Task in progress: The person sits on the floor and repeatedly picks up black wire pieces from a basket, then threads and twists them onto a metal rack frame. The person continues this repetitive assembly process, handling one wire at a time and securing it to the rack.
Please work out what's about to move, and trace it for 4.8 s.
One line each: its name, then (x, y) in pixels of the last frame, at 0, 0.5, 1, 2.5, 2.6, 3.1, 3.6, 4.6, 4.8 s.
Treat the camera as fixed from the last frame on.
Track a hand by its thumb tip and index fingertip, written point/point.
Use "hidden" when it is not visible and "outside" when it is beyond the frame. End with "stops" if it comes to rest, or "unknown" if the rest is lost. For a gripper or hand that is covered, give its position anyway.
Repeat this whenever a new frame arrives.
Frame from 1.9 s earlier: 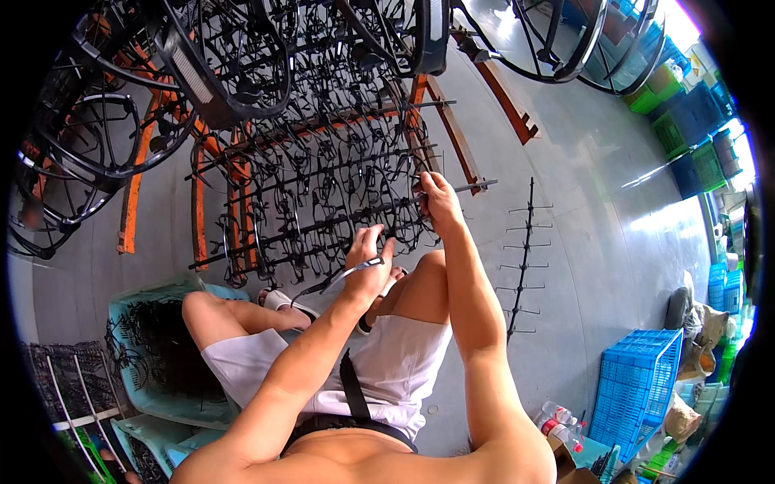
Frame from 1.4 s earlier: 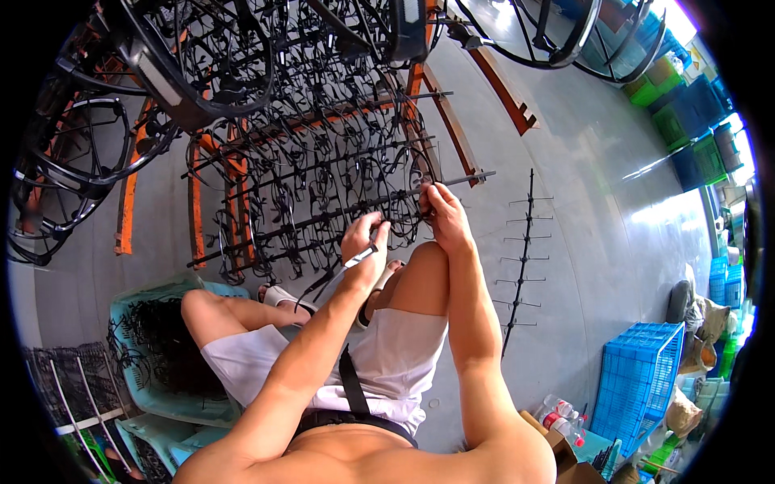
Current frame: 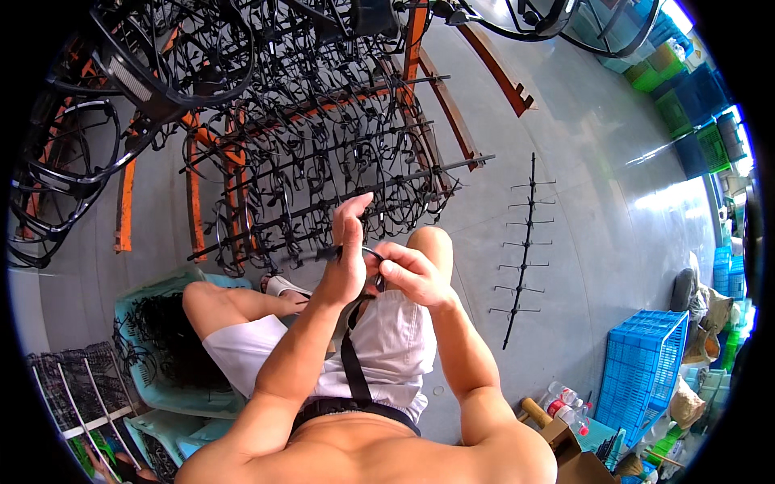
black hooked rod loaded with wire frames: (343, 200) (343, 200) (343, 200) (343, 200) (343, 200) (343, 200) (343, 200) (340, 200) (317, 196)
black curved wire frame: (339, 254) (457, 162) (438, 156) (437, 159) (437, 158) (442, 164) (439, 186) (473, 152) (505, 148)
left hand: (348, 222)/(365, 198) (432, 211)/(416, 191) (428, 205)/(418, 197) unknown
right hand: (384, 258)/(369, 256) (482, 147)/(476, 148) (457, 134)/(449, 141) (457, 135)/(449, 141) (458, 137)/(449, 142) (467, 166)/(457, 165) (463, 187)/(461, 175) (508, 161)/(505, 149) (551, 141)/(547, 120)

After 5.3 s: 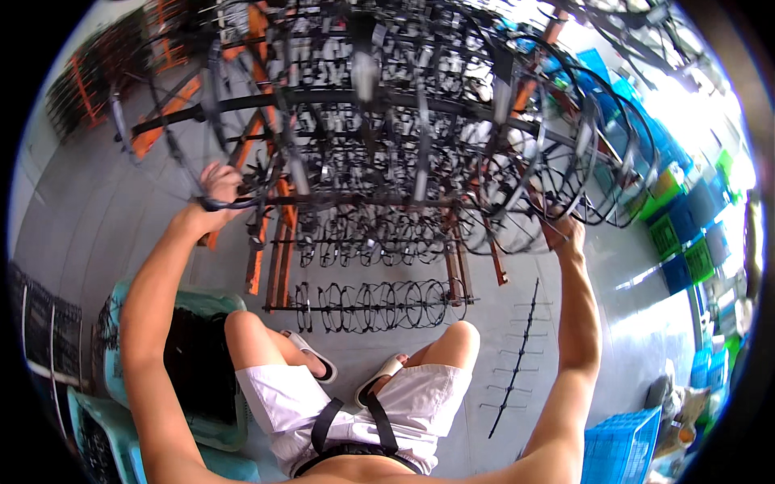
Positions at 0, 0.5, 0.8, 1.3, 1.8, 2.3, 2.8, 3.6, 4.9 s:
black hooked rod loaded with wire frames: (397, 202) (334, 175) stops
black metal rod with hook prongs: (521, 356) (521, 356) (521, 356) (516, 343) (565, 391) (473, 387) (388, 299) (382, 289) (386, 282)
left hand: (242, 206)/(240, 199) (217, 198)/(213, 179) (248, 320)/(227, 291) (355, 374)/(349, 378) (412, 360)/(399, 373) (347, 319)/(349, 317) (262, 276)/(262, 276) (255, 284)/(257, 289) (305, 304)/(307, 308)
right hand: (547, 218)/(553, 210) (572, 229)/(584, 221) (534, 407)/(536, 413) (497, 400)/(487, 412) (590, 481)/(598, 483) (628, 452)/(635, 449) (517, 307)/(522, 318) (487, 269)/(486, 276) (503, 292)/(504, 289)

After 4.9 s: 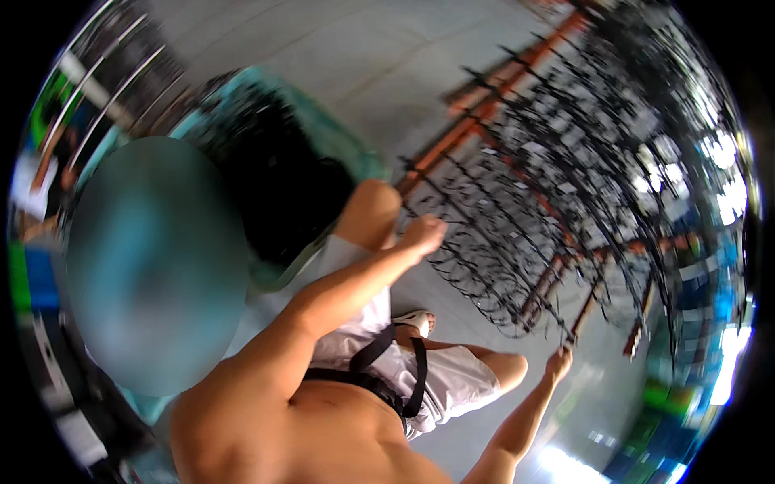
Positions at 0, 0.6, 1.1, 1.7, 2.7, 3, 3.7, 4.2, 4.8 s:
bunch of black wire frames: hidden hidden hidden (279, 168) (300, 161) (335, 156) (362, 195) (403, 218) (472, 358)
left hand: (445, 223)/(441, 227) (299, 202)/(291, 195) (281, 163)/(282, 132) (277, 172)/(279, 139) (308, 187)/(278, 138) (308, 244)/(307, 231) (323, 179)/(354, 174) (410, 238)/(436, 202) (467, 375)/(485, 362)
right hand: (562, 347)/(562, 345) (506, 335)/(511, 325) (470, 230)/(478, 208) (434, 253)/(438, 242) (309, 153)/(300, 157) (364, 159)/(349, 155) (399, 206)/(405, 183) (431, 237)/(438, 234) (484, 377)/(488, 370)

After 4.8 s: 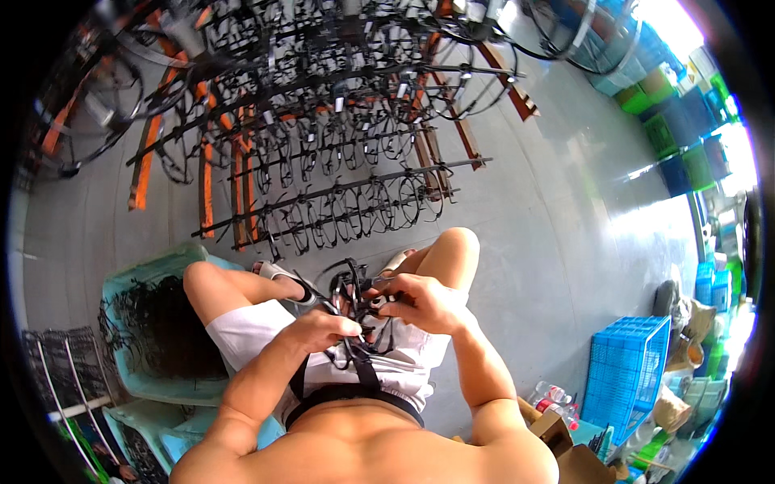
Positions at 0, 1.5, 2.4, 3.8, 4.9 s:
bunch of black wire frames: (351, 309) (347, 275) (323, 269) (345, 218) (342, 207)
black curved wire frame: hidden (372, 267) (433, 194) (434, 170) (439, 172)
left hand: (354, 329)/(377, 294) (350, 288)/(370, 274) (346, 292)/(349, 265) (387, 224)/(384, 221) (377, 209)/(374, 201)
right hand: (382, 310)/(387, 297) (386, 260)/(397, 269) (472, 200)/(465, 210) (439, 150)/(438, 159) (442, 152)/(444, 166)

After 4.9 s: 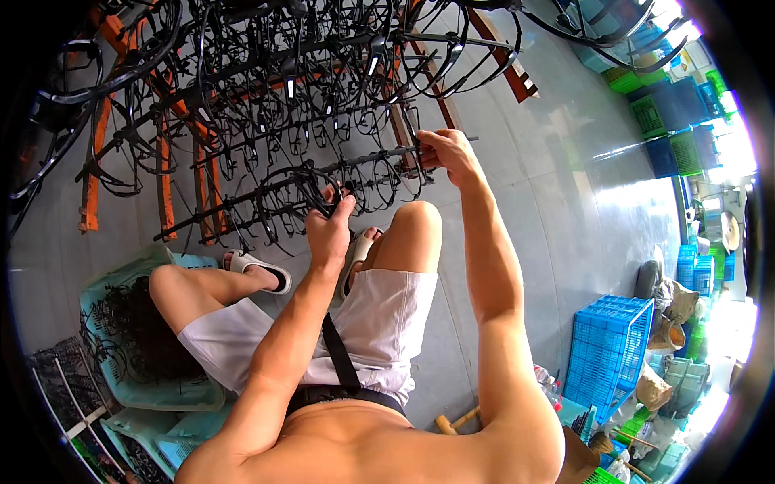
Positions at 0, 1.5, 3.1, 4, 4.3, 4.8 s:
bunch of black wire frames: (309, 197) (321, 244) (276, 217) (275, 209) stops
black curved wire frame: (418, 157) (397, 148) stops
black curved wire frame: hidden (341, 219) (377, 160) (381, 168) stops
left hand: (348, 198)/(344, 189) (349, 288)/(348, 275) (315, 217)/(308, 209) (310, 206)/(301, 198) stops
right hand: (421, 131)/(423, 146) (369, 233)/(357, 219) (370, 138)/(367, 130) (374, 144)/(375, 148) (377, 140)/(378, 147) (379, 137)/(382, 146)

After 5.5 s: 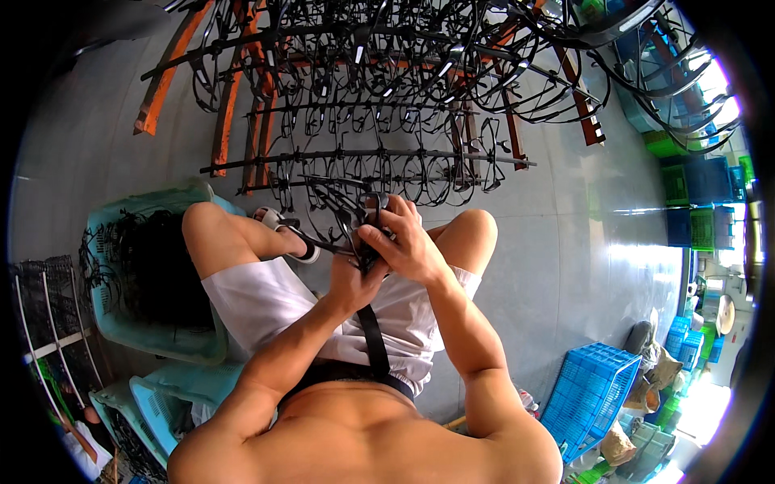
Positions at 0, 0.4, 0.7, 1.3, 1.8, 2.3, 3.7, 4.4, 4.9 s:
bunch of black wire frames: (341, 223) (331, 246) (344, 251) (337, 271) (334, 244) (317, 230) (327, 189) (332, 185) (336, 245)
black curved wire frame: hidden (368, 217) (370, 224) (421, 238) (382, 240) (410, 159) (413, 164) (409, 164) hidden
left hand: (389, 255)/(383, 237) (372, 285)/(376, 263) (369, 293)/(370, 286) (335, 323)/(342, 319) (354, 273)/(365, 260) (368, 222)/(356, 197) (381, 176)/(375, 172) (379, 191)/(372, 185) (369, 229)/(377, 220)
right hand: (364, 233)/(372, 224) (375, 204)/(373, 228) (368, 205)/(367, 222) (473, 200)/(450, 193) (394, 239)/(378, 243) (411, 139)/(403, 139) (411, 139)/(406, 141) (414, 133)/(423, 126) (371, 234)/(360, 226)

